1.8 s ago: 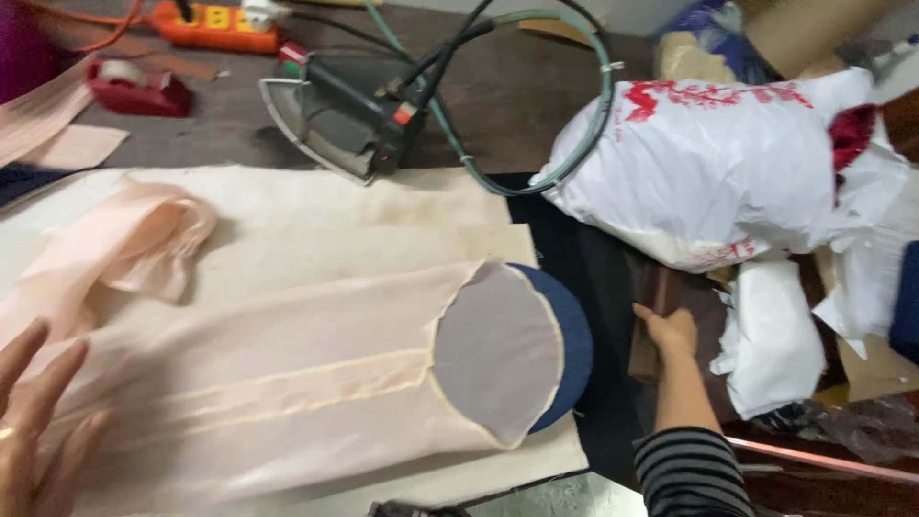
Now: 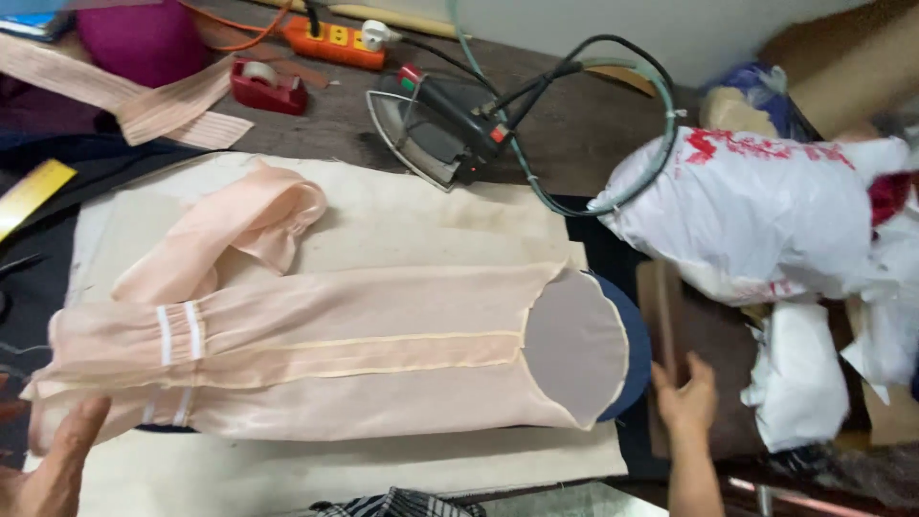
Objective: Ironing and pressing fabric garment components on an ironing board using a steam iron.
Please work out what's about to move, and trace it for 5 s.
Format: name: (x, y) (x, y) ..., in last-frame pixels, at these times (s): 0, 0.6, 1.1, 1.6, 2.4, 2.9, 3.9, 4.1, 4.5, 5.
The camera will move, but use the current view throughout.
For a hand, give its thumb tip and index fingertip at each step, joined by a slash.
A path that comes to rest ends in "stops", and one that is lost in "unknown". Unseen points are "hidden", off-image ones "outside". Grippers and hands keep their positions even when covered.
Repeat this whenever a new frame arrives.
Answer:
sheer peach sleeve with white elastic cuff: (330, 356) (396, 356) (340, 384) (143, 435) (143, 435) (143, 435) (199, 385) (205, 388) (232, 384) (264, 377)
tailor's scissors with green handles: (14, 270) (14, 270) (14, 270) (14, 270) outside (112, 186) (384, 206) (379, 211) (362, 213) (358, 223)
long yellow ruler: (26, 201) (26, 201) (26, 201) (26, 201) outside outside outside stops
right hand: (657, 365)/(691, 353) (382, 307)/(364, 266) (83, 461)/outside outside outside (119, 190)/(72, 148) (365, 243)/(358, 195) (359, 250)/(351, 200) (337, 256)/(330, 204) (330, 260)/(318, 206)

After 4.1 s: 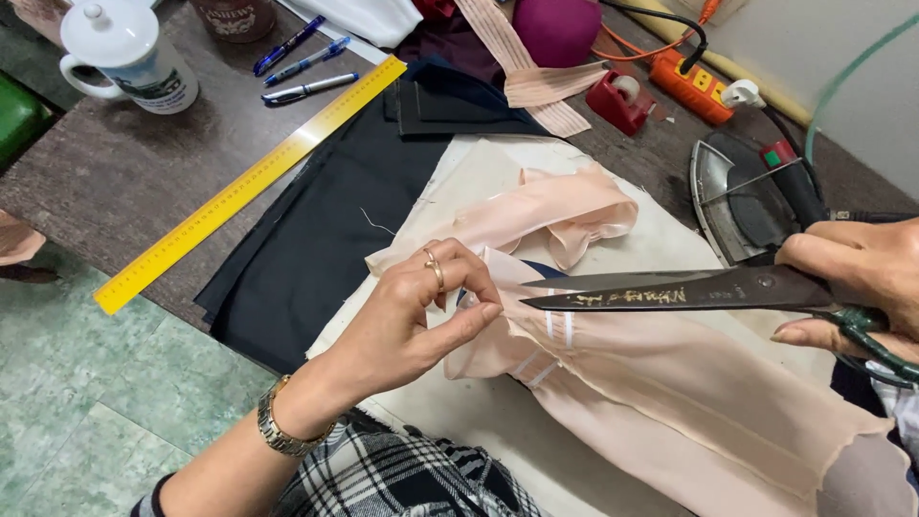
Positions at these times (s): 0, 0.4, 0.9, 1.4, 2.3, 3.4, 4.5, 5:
sheer peach sleeve with white elastic cuff: (675, 409) (672, 410) (669, 410) (662, 399) (665, 382) (649, 386) stops
tailor's scissors with green handles: (761, 292) (750, 288) (739, 295) (750, 206) (647, 184) (730, 291) (685, 161) (347, 84)
left hand: (496, 305)/(492, 313) (495, 303)/(497, 305) (498, 304)/(499, 309) (392, 235)/(390, 230) (509, 311)/(496, 302) (444, 205)/(430, 213) (370, 185)/(344, 130) (345, 194)/(330, 168)
right hand: (776, 334)/(782, 281) (762, 332)/(773, 278) (752, 331)/(763, 275) (739, 250)/(786, 228) (649, 221)/(695, 188) (744, 340)/(744, 275) (668, 206)/(702, 201) (375, 154)/(388, 135)

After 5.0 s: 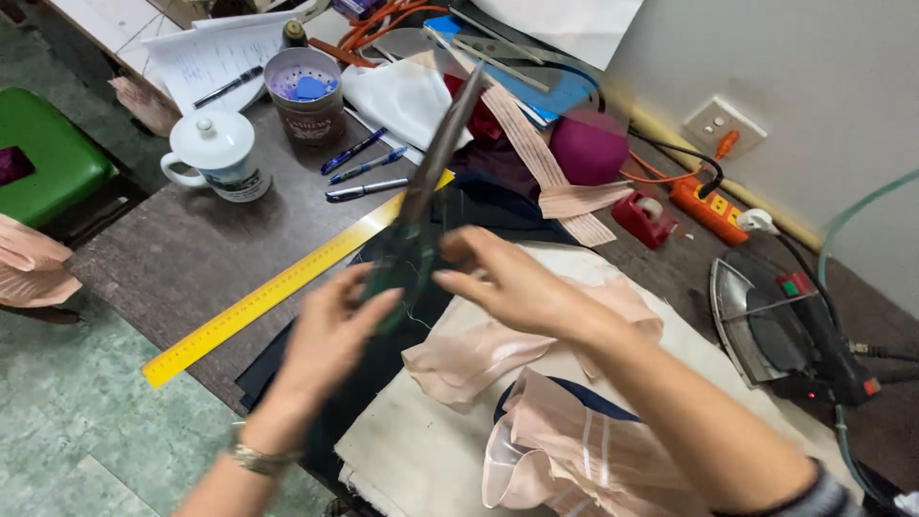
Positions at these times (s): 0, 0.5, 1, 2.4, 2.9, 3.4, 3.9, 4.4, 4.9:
sheer peach sleeve with white elastic cuff: (603, 467) (603, 467) (699, 476) (450, 322) (441, 317) (408, 286) (411, 305) (430, 326) (423, 319)
tailor's scissors with green handles: (416, 208) (332, 259) (334, 237) (406, 246) stops
left hand: (398, 296)/(385, 268) (293, 306)/(288, 282) (292, 278)/(278, 256) (578, 457)/(548, 384) (516, 381)/(523, 359) (451, 307)/(444, 299) (483, 439)/(475, 442) (545, 509)/outside (508, 503)/(496, 510)
right hand: (438, 272)/(446, 252) (623, 357)/(596, 353) (493, 488)/(505, 481) (608, 449)/(588, 369) (574, 389)/(559, 384) (534, 331)/(520, 342) (557, 366)/(540, 369) (613, 404)/(592, 385) (595, 391)/(577, 377)

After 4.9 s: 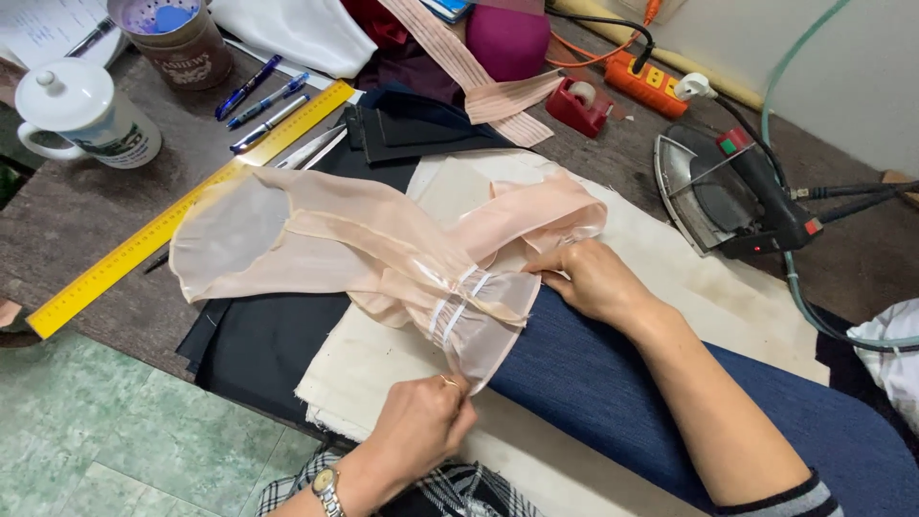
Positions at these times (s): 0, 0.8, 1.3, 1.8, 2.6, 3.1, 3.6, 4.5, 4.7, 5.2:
sheer peach sleeve with white elastic cuff: (352, 247) (361, 266) (363, 266) (360, 270) (352, 266) (357, 263) (364, 261) (368, 256) (371, 255) (365, 245)
left hand: (466, 403)/(455, 411) (496, 368)/(474, 368) (486, 332)/(505, 310) (504, 357)/(530, 318) (504, 382)/(527, 330) (507, 383)/(532, 329) (491, 365)/(514, 317) (517, 373)/(544, 321) (515, 384)/(541, 327) (517, 361)/(533, 332)
right hand: (538, 281)/(519, 272) (558, 292)/(527, 286) (556, 292)/(527, 284) (553, 288)/(548, 284) (539, 324)/(548, 326) (557, 312)/(557, 311) (552, 360)/(538, 335) (565, 356)/(546, 342) (572, 325)/(545, 308) (734, 183)/(757, 171)

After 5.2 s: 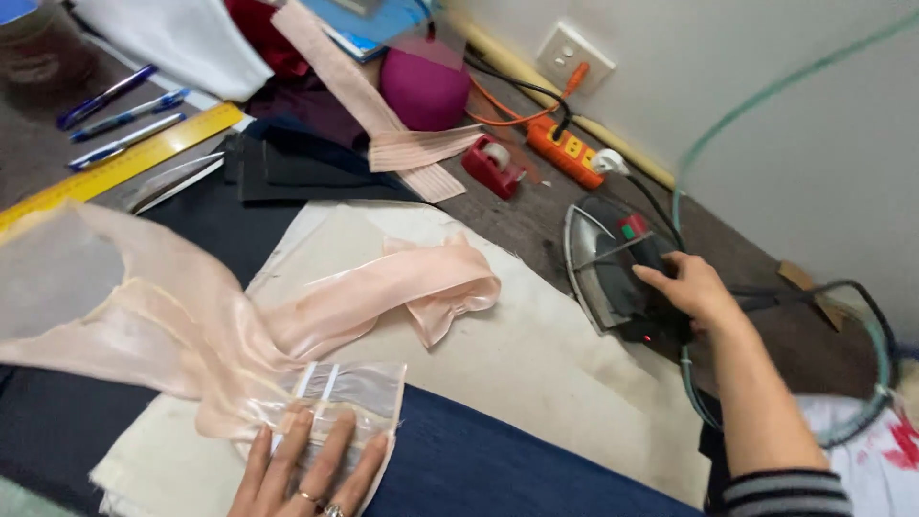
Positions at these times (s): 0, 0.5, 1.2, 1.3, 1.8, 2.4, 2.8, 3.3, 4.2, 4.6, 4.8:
sheer peach sleeve with white elastic cuff: (179, 323) (174, 338) (148, 355) (152, 354) (157, 345) (152, 348) (137, 344) (145, 349) (118, 372) (95, 368) (124, 337)
black steam iron: (629, 273) (633, 294) outside outside (468, 501) outside (460, 512) (411, 488) (412, 495) (625, 473) (651, 332)
left hand: (355, 471)/(380, 436) (356, 500)/(386, 440) (340, 503)/(374, 456) (343, 504)/(375, 457) (295, 478)/(338, 418) (303, 463)/(331, 412) (305, 459)/(329, 411) (262, 444)/(277, 386) (191, 433)/(206, 396) (242, 424)/(266, 392) (244, 386)/(273, 352)
right hand: (639, 268)/(664, 256) (633, 252)/(639, 277) outside/(559, 512) outside/(532, 508) (474, 512)/(512, 493) outside (478, 516)/(515, 504) (433, 495)/(477, 471) (437, 485)/(471, 462) (638, 396)/(676, 439) (654, 275)/(677, 323)

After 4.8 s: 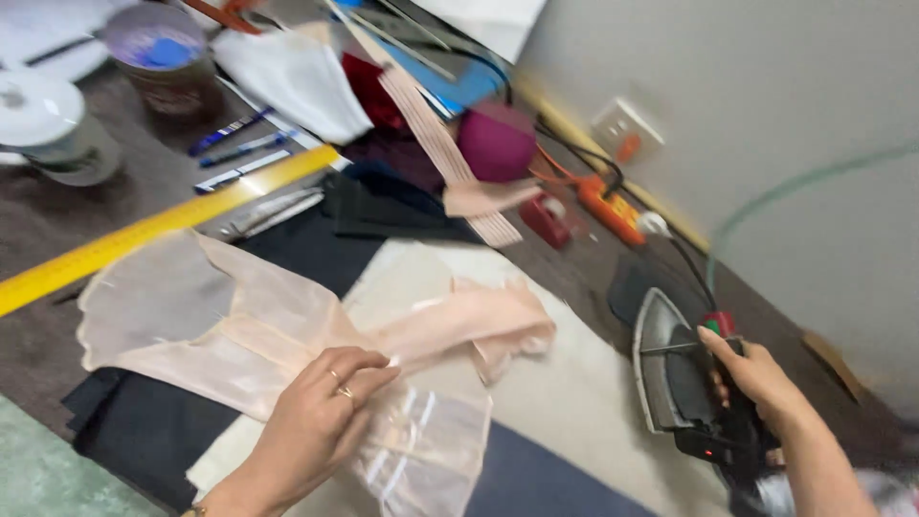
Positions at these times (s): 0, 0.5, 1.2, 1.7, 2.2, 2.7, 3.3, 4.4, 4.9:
sheer peach sleeve with white elastic cuff: (273, 345) (304, 363) (304, 363) (304, 363) (304, 363) (304, 363) (291, 339) (165, 370) (244, 359)
crumpled peach sleeve: (459, 319) (459, 319) (459, 319) (459, 319) (459, 319) (459, 319) (459, 319) (425, 322) (427, 330)
brown wooden pressing block: hidden hidden outside outside (543, 474) (579, 301) (566, 319) (565, 350) (565, 350)
black steam iron: (696, 381) (656, 325) (665, 324) stops
left hand: (364, 397)/(393, 369) (293, 252)/(291, 221) (490, 459)/(524, 379) (469, 393)/(493, 339) (344, 325)/(356, 286) (222, 376)/(240, 338) (348, 390)/(385, 355) (53, 288)/(87, 229) (344, 305)/(333, 258)
right hand: (697, 329)/(717, 375) (703, 319)/(707, 333) outside outside outside/(571, 464) (562, 326)/(591, 308) (556, 332)/(581, 321) (491, 358)/(477, 347) (532, 322)/(521, 338)

